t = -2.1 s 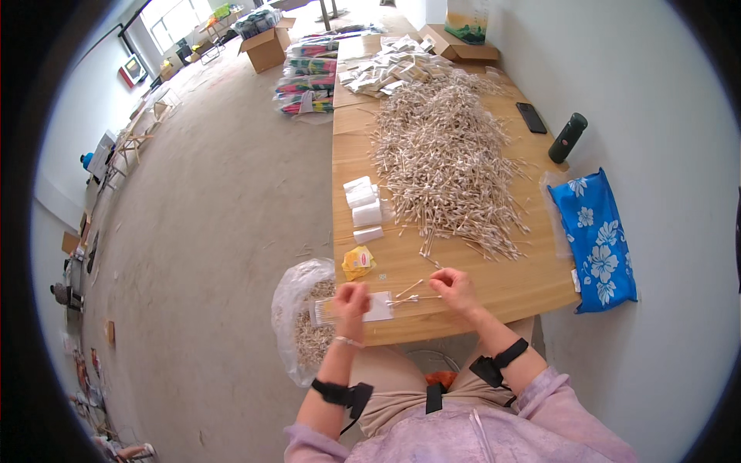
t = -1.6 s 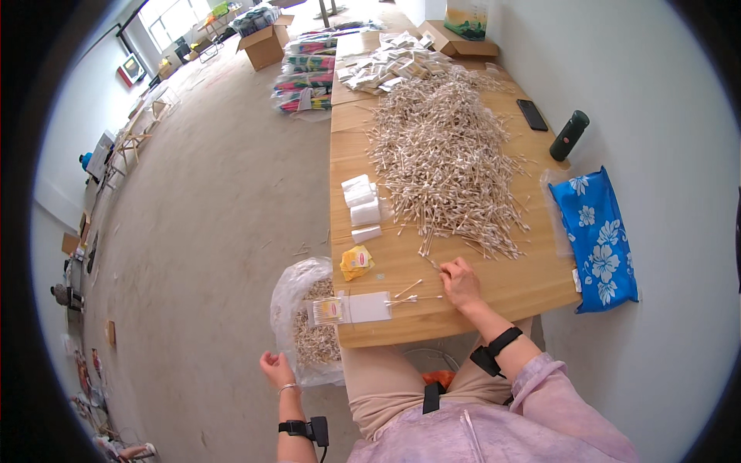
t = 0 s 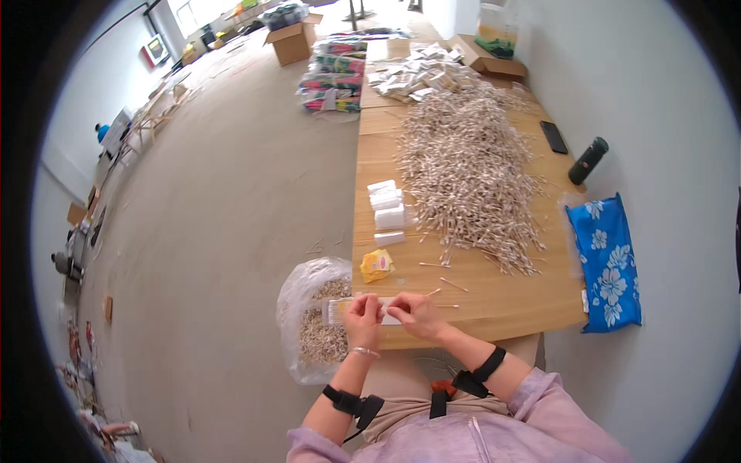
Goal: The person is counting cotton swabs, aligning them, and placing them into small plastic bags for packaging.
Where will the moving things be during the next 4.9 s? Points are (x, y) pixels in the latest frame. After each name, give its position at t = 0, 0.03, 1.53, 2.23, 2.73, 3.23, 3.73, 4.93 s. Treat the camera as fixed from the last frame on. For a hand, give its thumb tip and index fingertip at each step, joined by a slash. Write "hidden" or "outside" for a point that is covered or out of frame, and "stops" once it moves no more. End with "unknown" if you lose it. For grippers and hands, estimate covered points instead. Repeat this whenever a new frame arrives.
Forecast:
bunch of cotton swabs: (383, 308) (384, 310) (421, 300) (418, 295) (418, 297) (415, 293) (410, 303) (430, 303)
single cotton swab: hidden hidden hidden hidden (407, 292) (368, 338) hidden hidden
left hand: (373, 294)/(375, 298) (372, 297)/(374, 301) (414, 309)/(414, 295) (412, 307)/(410, 302) (413, 307)/(411, 304) (363, 341)/(361, 339) (296, 344)/(291, 335) (426, 309)/(429, 300)
right hand: (392, 309)/(395, 305) (390, 312)/(393, 309) (455, 303)/(458, 287) (459, 292)/(459, 288) (430, 284)/(433, 279) (411, 308)/(421, 286) (422, 303)/(420, 295) (466, 279)/(469, 274)

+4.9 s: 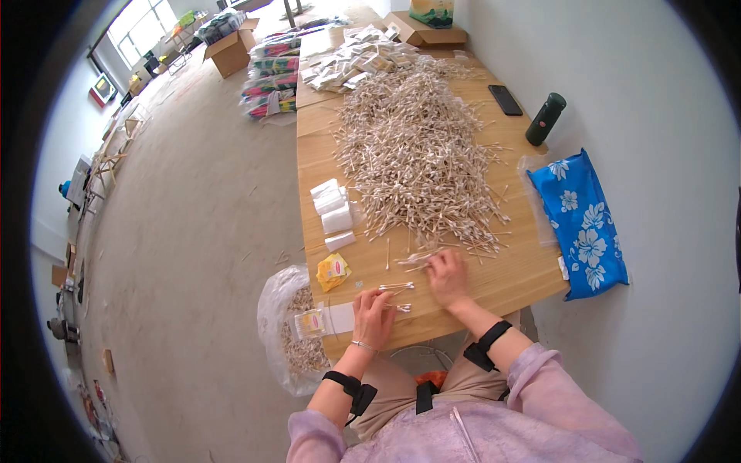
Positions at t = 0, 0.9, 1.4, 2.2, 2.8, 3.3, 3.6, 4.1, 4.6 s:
bunch of cotton swabs: (395, 300) (394, 302) (393, 297) (399, 300) (384, 299) stops
left hand: (391, 307)/(393, 297) (376, 270)/(376, 262) (379, 280)/(379, 276) (398, 313)/(390, 293) (387, 307)/(379, 285) (357, 301)/(356, 286) (355, 301)/(355, 288) (349, 298)/(349, 283) (353, 297)/(356, 282)
right hand: (428, 268)/(430, 262) (414, 272)/(414, 266) (399, 285)/(392, 282) (421, 282)/(416, 269) (391, 301)/(391, 274) (381, 328)/(383, 286) (383, 329)/(384, 286) (395, 307)/(397, 270) (389, 296)/(392, 266)

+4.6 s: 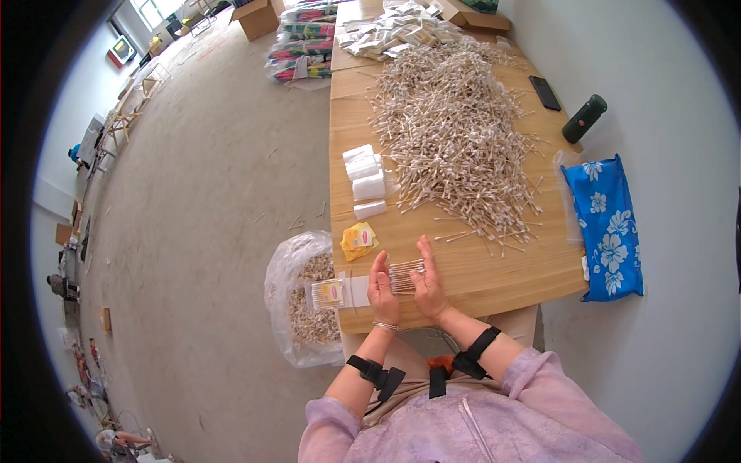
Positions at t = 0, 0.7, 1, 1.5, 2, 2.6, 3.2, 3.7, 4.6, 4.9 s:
single cotton swab: hidden hidden hidden hidden hidden hidden (447, 240) (447, 240) (449, 240) (425, 251)
left hand: (376, 271)/(379, 255) (368, 272)/(374, 255) (368, 271)/(374, 255) (365, 267)/(370, 250) (368, 269)/(373, 253) (367, 270)/(372, 253) (365, 270)/(369, 254) (366, 270)/(370, 255) (397, 273)/(397, 259) (396, 277)/(397, 264)
right hand: (413, 274)/(420, 243) (407, 298)/(410, 263) (415, 303)/(419, 297) (430, 270)/(431, 245) (431, 256)/(432, 239) (409, 274)/(410, 268) (414, 267)/(409, 256) (404, 274)/(401, 258) (461, 240)/(463, 236) (430, 252)/(430, 250)

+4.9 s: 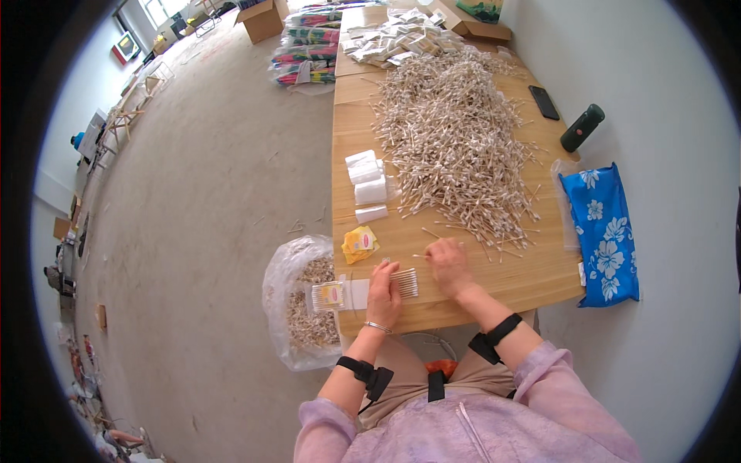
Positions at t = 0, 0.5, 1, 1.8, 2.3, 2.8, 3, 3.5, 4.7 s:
single cotton swab: (426, 256) (398, 272) hidden hidden hidden hidden hidden hidden hidden
left hand: (397, 280)/(399, 267) (373, 277)/(372, 260) (370, 276)/(374, 260) (370, 276)/(374, 260) (383, 291)/(381, 274) (408, 322)/(399, 296) (409, 321)/(400, 295) (410, 318)/(397, 291) (403, 306)/(392, 278)
right hand: (431, 257)/(431, 254) (411, 268)/(407, 265) (405, 277)/(400, 263) (402, 303)/(407, 267) (394, 314)/(408, 267) (401, 310)/(406, 269) unknown

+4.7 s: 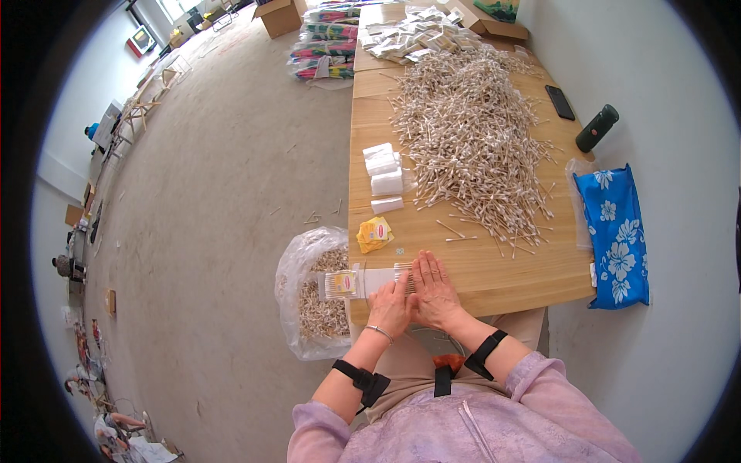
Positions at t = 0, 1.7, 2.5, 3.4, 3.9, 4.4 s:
bunch of cotton swabs: (405, 277) (406, 283) (391, 283) (382, 283) (376, 284) hidden
left hand: (413, 297)/(404, 270) (393, 270)/(390, 260) (381, 272)/(378, 257) (374, 273)/(371, 255) (336, 275)/(322, 259) (334, 270)/(347, 267)

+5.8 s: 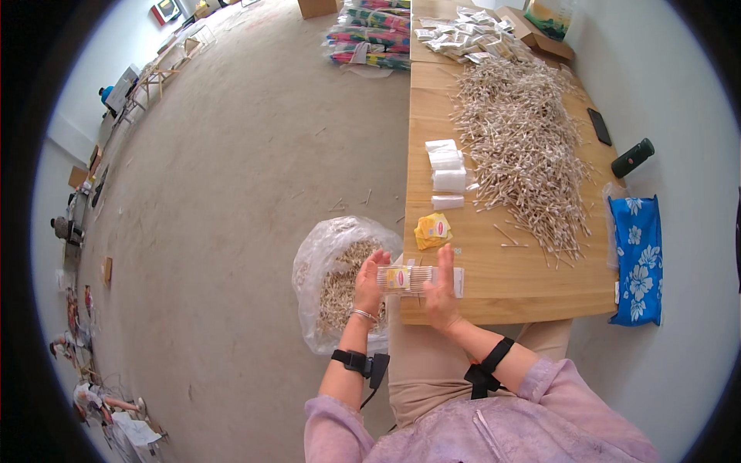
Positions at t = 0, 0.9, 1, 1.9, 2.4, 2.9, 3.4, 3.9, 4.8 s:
handful of loose cotton swabs: hidden hidden hidden (558, 251) (487, 243) (488, 238) (514, 236) (494, 234) (523, 249)
left hand: (370, 259)/(383, 252) (379, 263)/(382, 252) (377, 264)/(375, 253) (480, 286)/(481, 283) stops
right hand: (421, 287)/(436, 252) (399, 283)/(401, 250) (425, 275)/(423, 245) (546, 257)/(556, 249) (490, 269)/(488, 254) (490, 254)/(493, 239) (512, 244)/(516, 237) (489, 246)/(491, 240) (518, 256)/(521, 251)

